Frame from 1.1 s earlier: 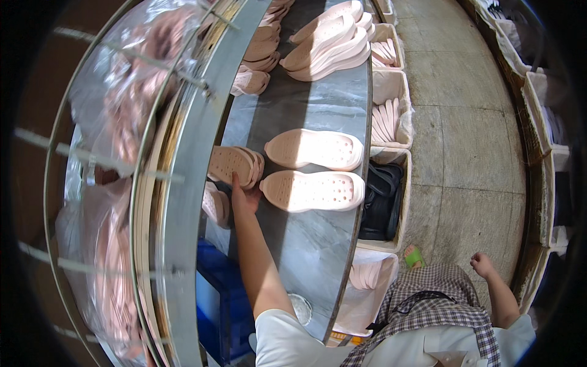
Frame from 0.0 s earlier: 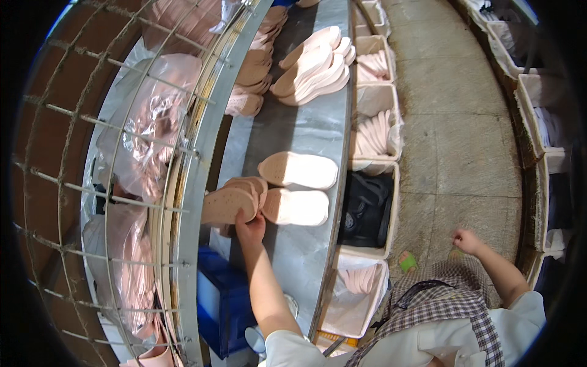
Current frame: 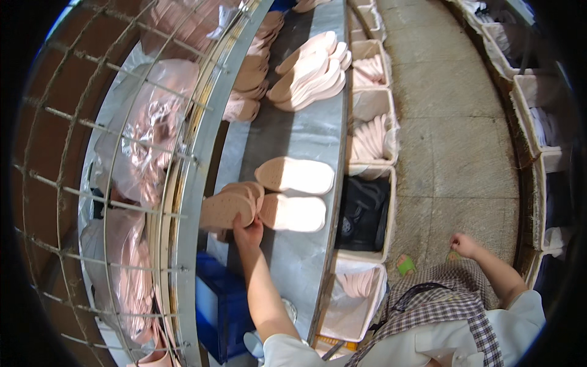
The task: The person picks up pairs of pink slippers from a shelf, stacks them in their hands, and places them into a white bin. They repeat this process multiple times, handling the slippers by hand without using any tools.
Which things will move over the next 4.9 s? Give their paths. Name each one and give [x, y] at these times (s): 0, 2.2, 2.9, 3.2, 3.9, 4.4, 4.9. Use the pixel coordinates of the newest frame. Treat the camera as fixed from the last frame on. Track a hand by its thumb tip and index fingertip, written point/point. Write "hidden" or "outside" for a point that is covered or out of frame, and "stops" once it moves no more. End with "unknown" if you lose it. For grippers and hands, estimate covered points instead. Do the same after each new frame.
stack of pink slipper soles: [233, 206] [370, 256] [378, 287] [391, 286] [425, 286] stops
left hand: [237, 213]/[244, 207] [386, 309]/[364, 283] [385, 323]/[368, 293] [374, 324]/[372, 289] [401, 289]/[404, 272] [403, 287]/[412, 273] [406, 287]/[416, 275]
right hand: [451, 247]/[451, 242] [451, 275]/[448, 228] [451, 314]/[442, 257] [453, 293]/[439, 245] [458, 263]/[437, 264] [461, 254]/[436, 269] [462, 252]/[438, 265]

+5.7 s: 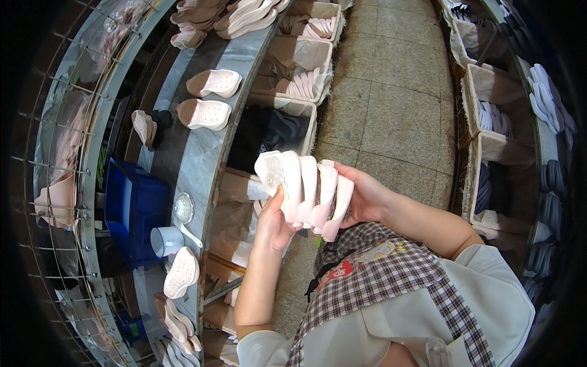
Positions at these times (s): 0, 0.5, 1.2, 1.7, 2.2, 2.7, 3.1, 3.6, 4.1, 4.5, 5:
stack of pink slipper soles: [305, 193] [290, 174] [275, 162] [269, 160] [269, 166] [279, 177] [300, 185] [293, 185] [283, 188] stops
right hand: [336, 163]/[317, 181] [331, 176]/[336, 148] [337, 193]/[335, 147] [341, 198]/[335, 152] [329, 202]/[321, 148] [328, 194]/[323, 135] [350, 157]/[323, 139] [336, 150]/[321, 157] [334, 176]/[307, 155] [342, 188]/[311, 165] [346, 193]/[318, 166]

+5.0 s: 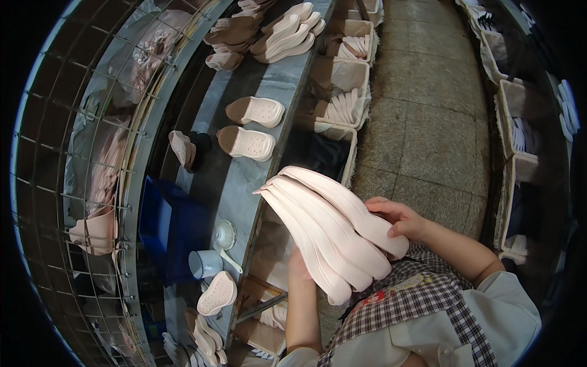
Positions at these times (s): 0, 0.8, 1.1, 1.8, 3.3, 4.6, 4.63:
stack of pink slipper soles: [330, 231] [338, 218] [333, 217] [326, 216] [329, 210] [352, 203] [356, 205]
pair of pink slipper soles: [246, 143] [246, 143] [246, 143] [246, 143] [246, 143] [327, 202] [334, 204]
left hand: [307, 235]/[317, 220] [305, 217]/[329, 194] [291, 222]/[320, 196] [290, 222]/[309, 193] [299, 228]/[310, 197] [341, 264]/[330, 249] [350, 270]/[341, 255]
right hand: [390, 236]/[364, 209] [398, 216]/[365, 197] [410, 206]/[370, 191] [400, 205]/[367, 189] [422, 211]/[374, 182] [363, 206]/[357, 193] [363, 207]/[355, 194]

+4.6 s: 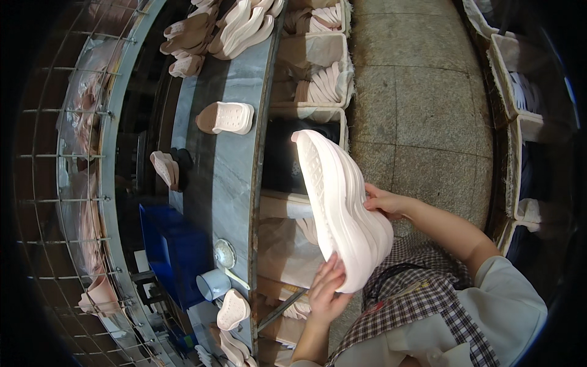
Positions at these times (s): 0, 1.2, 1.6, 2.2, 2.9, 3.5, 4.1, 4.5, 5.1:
stack of pink slipper soles: [353, 209] [281, 246] [296, 237] [296, 242] [295, 228] stops
pair of pink slipper soles: [328, 209] [293, 246] [306, 236] [309, 242] hidden hidden hidden hidden hidden
pair of pink slipper soles: [165, 170] [165, 170] [165, 170] [165, 170] [165, 170] [165, 170] [183, 182] [219, 109] [285, 52]
left hand: [354, 285]/[342, 275] [265, 244]/[256, 244] [295, 238]/[284, 232] [306, 255]/[287, 246] [351, 242]/[341, 221] [189, 184]/[179, 190] [181, 194]/[182, 191] [239, 164]/[228, 156] [192, 152]/[185, 151]
right hand: [361, 207]/[352, 188] [296, 245]/[301, 234] [303, 256]/[304, 252] [315, 294]/[313, 291] [424, 241]/[421, 234] [407, 187]/[402, 177] [379, 174]/[377, 169] [268, 127]/[265, 95] [314, 83]/[320, 57]

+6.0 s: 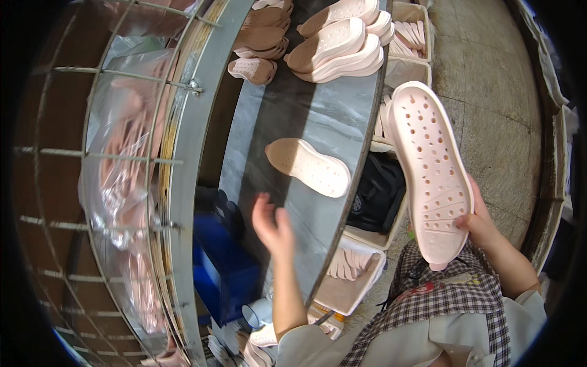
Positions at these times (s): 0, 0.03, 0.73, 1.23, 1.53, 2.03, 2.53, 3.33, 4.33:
pair of pink slipper soles: [431, 174] [431, 175] [474, 218] [478, 222] [483, 232] [478, 220] [472, 220] [472, 229] [475, 218]
left hand: [281, 207]/[263, 196] [303, 217]/[283, 200] [462, 206]/[472, 200] [465, 212]/[480, 206] [478, 212]/[485, 201] [456, 215]/[468, 187] [452, 206]/[462, 180] [447, 222]/[457, 183] [473, 218]/[453, 188]
right hand: [461, 224]/[458, 170] [462, 225]/[458, 169] [488, 173]/[465, 176] [486, 171]/[467, 180] [507, 172]/[481, 166] [518, 216]/[488, 202] [509, 259]/[497, 213] [495, 301]/[500, 225] [510, 214]/[499, 209]

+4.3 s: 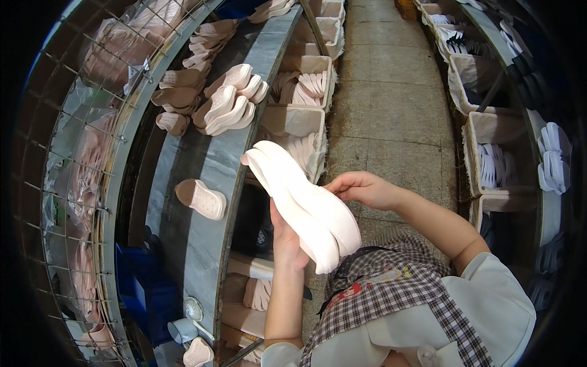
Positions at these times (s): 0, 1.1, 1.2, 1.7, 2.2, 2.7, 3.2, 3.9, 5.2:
pair of pink slipper soles: [301, 206] [279, 203] [278, 201] [248, 228] [198, 271] [192, 240] [195, 231] stops
stack of pink slipper soles: [183, 78] [183, 78] [183, 78] [183, 78] [183, 78] [183, 78] [183, 78] [183, 78] [218, 52]
left hand: [297, 205]/[287, 191] [270, 223]/[266, 195] [245, 240]/[257, 198] [256, 234]/[266, 206] [194, 283]/[194, 249] [184, 239]/[192, 235] [185, 205]/[174, 199] [190, 160]/[175, 155] [215, 65]/[225, 64]
right hand: [342, 197]/[324, 195] [356, 189]/[316, 184] [364, 170]/[324, 175] [302, 264]/[277, 234] [285, 239]/[278, 245] [323, 230]/[320, 235] [379, 202]/[374, 206] [374, 159]/[371, 166] [285, 59]/[285, 71]

